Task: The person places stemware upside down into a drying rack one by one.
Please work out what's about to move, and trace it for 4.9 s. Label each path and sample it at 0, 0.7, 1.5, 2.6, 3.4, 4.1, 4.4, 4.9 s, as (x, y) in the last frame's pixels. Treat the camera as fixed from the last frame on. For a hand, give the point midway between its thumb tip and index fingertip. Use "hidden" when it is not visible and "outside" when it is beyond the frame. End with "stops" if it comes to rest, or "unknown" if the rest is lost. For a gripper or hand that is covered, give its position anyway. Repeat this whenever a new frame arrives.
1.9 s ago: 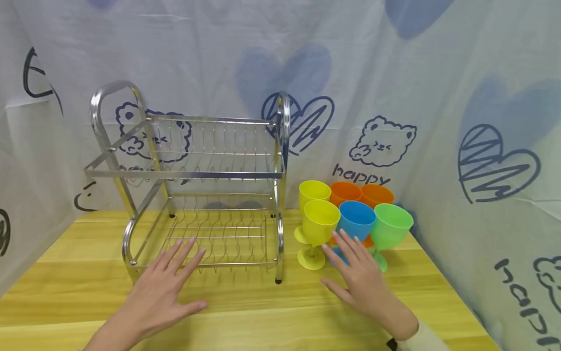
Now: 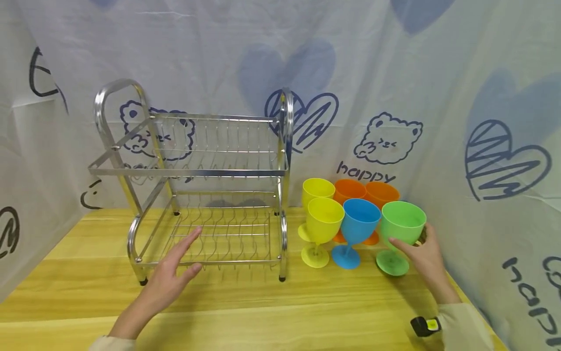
green plastic goblet: (401, 231) (383, 230) (339, 245) (299, 269) (294, 267) (288, 243) stops
left hand: (205, 241) (213, 235) (238, 241) (277, 255) (275, 258) (256, 239) (256, 236) (260, 237)
right hand: (397, 225) (379, 223) (332, 239) (288, 263) (283, 263) (303, 260) (307, 244) (299, 234)

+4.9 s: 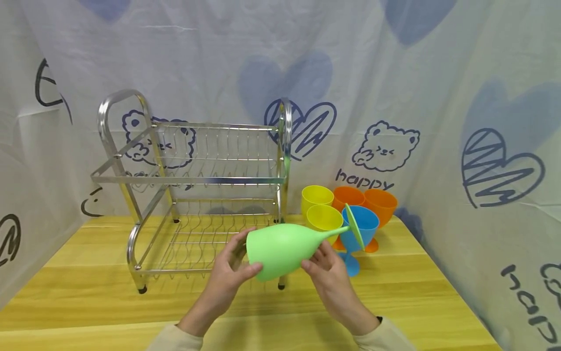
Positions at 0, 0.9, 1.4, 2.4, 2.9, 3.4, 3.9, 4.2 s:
green plastic goblet: (291, 248) (311, 242) (329, 231) (347, 185) (335, 168) (306, 142) (247, 123) (221, 113)
left hand: (259, 243) (241, 229) (172, 180) (118, 151) (123, 153) stops
right hand: (298, 240) (313, 236) (330, 226) (344, 183) (333, 163) (304, 142) (248, 124) (225, 114)

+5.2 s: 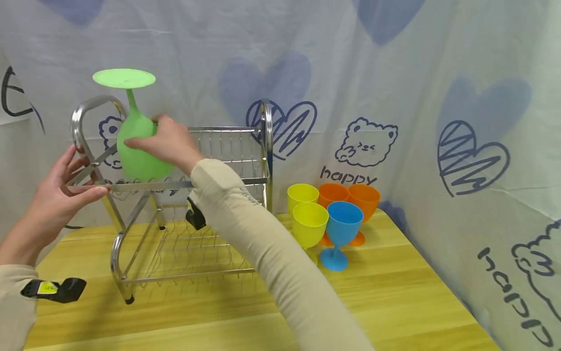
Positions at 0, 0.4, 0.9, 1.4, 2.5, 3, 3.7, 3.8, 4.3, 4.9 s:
green plastic goblet: (139, 137) (134, 146) stops
left hand: (99, 166) (99, 168) (99, 169) (98, 169) (80, 174) (84, 190) (140, 221) (149, 225) (185, 243) (184, 248)
right hand: (145, 137) (139, 152) (134, 154) (135, 151) (124, 116) (204, 134) (302, 173) (310, 178) (339, 200) (349, 217)

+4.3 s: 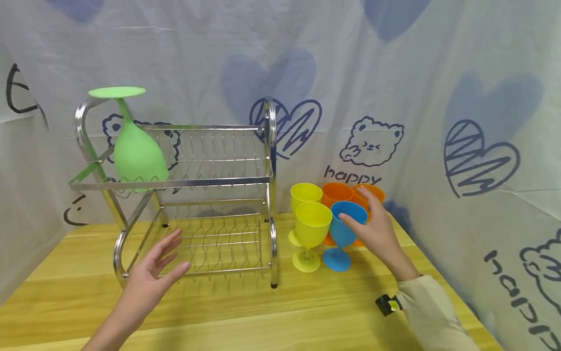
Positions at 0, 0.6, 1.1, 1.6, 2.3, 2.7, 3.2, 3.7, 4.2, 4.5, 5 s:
blue plastic goblet: (345, 231) (345, 231) (345, 230) (349, 230) (343, 232) (323, 241) (298, 262) (283, 271) (285, 275) (286, 276) (283, 261)
left hand: (188, 240) (187, 245) (191, 250) (192, 251) (196, 250) (213, 253) (244, 257) (266, 260) (271, 265) (272, 266) (257, 254)
right hand: (343, 199) (353, 216) (346, 221) (352, 223) (343, 226) (325, 236) (296, 255) (279, 266) (279, 270) (279, 271) (283, 266)

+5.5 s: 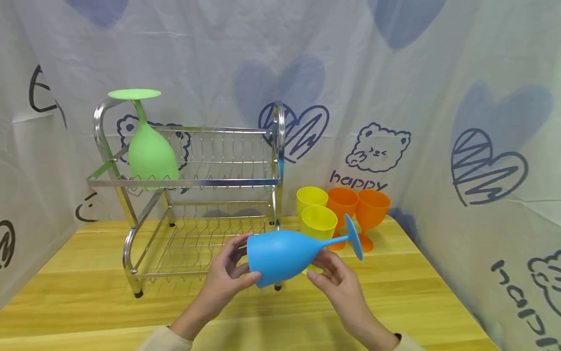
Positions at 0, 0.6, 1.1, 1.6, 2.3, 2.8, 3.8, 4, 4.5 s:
blue plastic goblet: (293, 254) (293, 250) (295, 247) (314, 240) (331, 221) (343, 193) (297, 141) (279, 135) (252, 118)
left hand: (258, 248) (258, 245) (256, 242) (198, 216) (94, 155) (111, 158) (116, 161) stops
right hand: (305, 254) (298, 241) (298, 240) (315, 234) (331, 218) (341, 193) (301, 140) (284, 135) (257, 116)

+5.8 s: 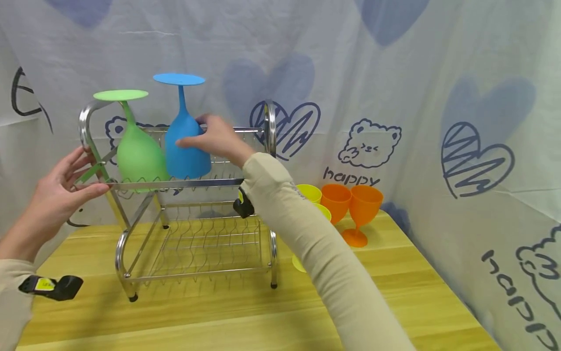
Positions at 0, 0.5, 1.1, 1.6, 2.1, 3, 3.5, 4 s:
blue plastic goblet: (186, 137) (188, 146) stops
yellow plastic goblet: (323, 214) (323, 214) (323, 214) (323, 214) (323, 214) (323, 214) (323, 214) (311, 230)
right hand: (190, 134) (191, 144) (196, 139) (204, 134) (281, 147) (320, 206) (320, 220) (313, 225)

